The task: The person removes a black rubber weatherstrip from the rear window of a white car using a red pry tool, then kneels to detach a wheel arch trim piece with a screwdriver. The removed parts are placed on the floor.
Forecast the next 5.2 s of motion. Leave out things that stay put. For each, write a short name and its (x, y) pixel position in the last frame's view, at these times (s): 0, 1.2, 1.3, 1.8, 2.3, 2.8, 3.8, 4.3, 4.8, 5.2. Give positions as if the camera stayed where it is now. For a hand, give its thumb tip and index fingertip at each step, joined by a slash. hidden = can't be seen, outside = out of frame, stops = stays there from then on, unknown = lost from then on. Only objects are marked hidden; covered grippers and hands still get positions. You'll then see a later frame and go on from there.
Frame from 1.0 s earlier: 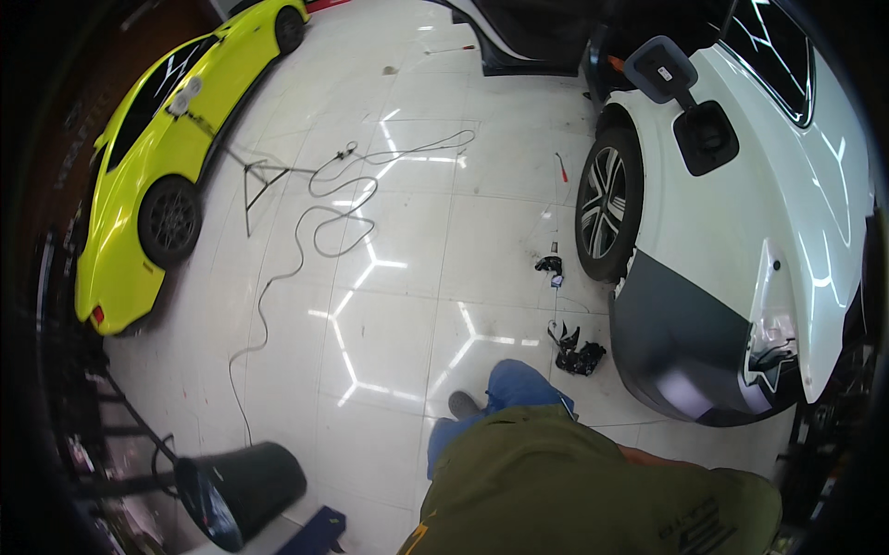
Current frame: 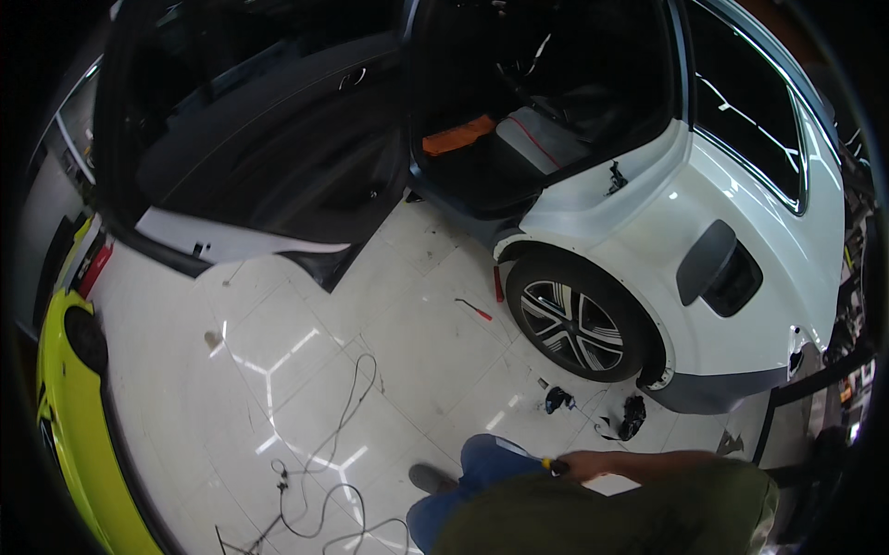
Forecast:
large yellow and black screwdriver: (550, 463) (354, 299) (352, 301) (349, 298) stops
left hand: outside (366, 356)/(363, 357) (354, 334)/(355, 336) (330, 286)/(331, 283) stops
right hand: (559, 482)/(557, 474) (360, 307)/(361, 300) (360, 307)/(362, 300) (354, 304)/(356, 300) (355, 304)/(356, 301) (356, 302)/(355, 299) (354, 305)/(352, 295) (355, 308)/(354, 307) stops

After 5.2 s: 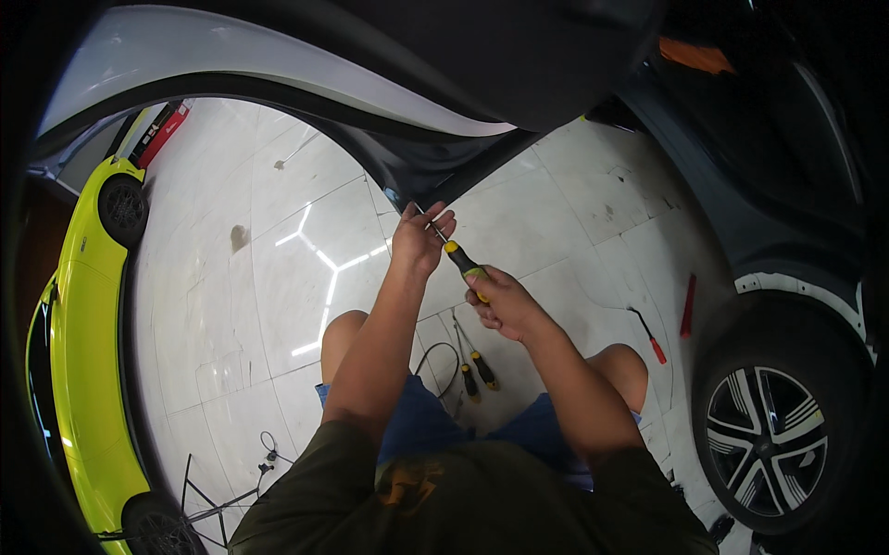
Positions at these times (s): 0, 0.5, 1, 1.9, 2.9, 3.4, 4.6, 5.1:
large yellow and black screwdriver: (453, 250) (459, 253) (463, 254) (458, 252) (466, 244) (464, 241) (470, 256) (481, 249)
left hand: (429, 213)/(421, 200) (433, 212)/(436, 207) (434, 215)/(443, 217) (424, 210)/(431, 209) (410, 197)/(420, 193) (403, 199)/(417, 197) (416, 202)/(428, 197) (418, 201)/(431, 196)
right hand: (474, 283)/(472, 270) (476, 280)/(472, 276) (479, 283)/(488, 260) (485, 278)/(484, 266) (483, 275)/(491, 252) (492, 261)/(500, 242) (483, 273)/(488, 271) (500, 282)/(500, 255)

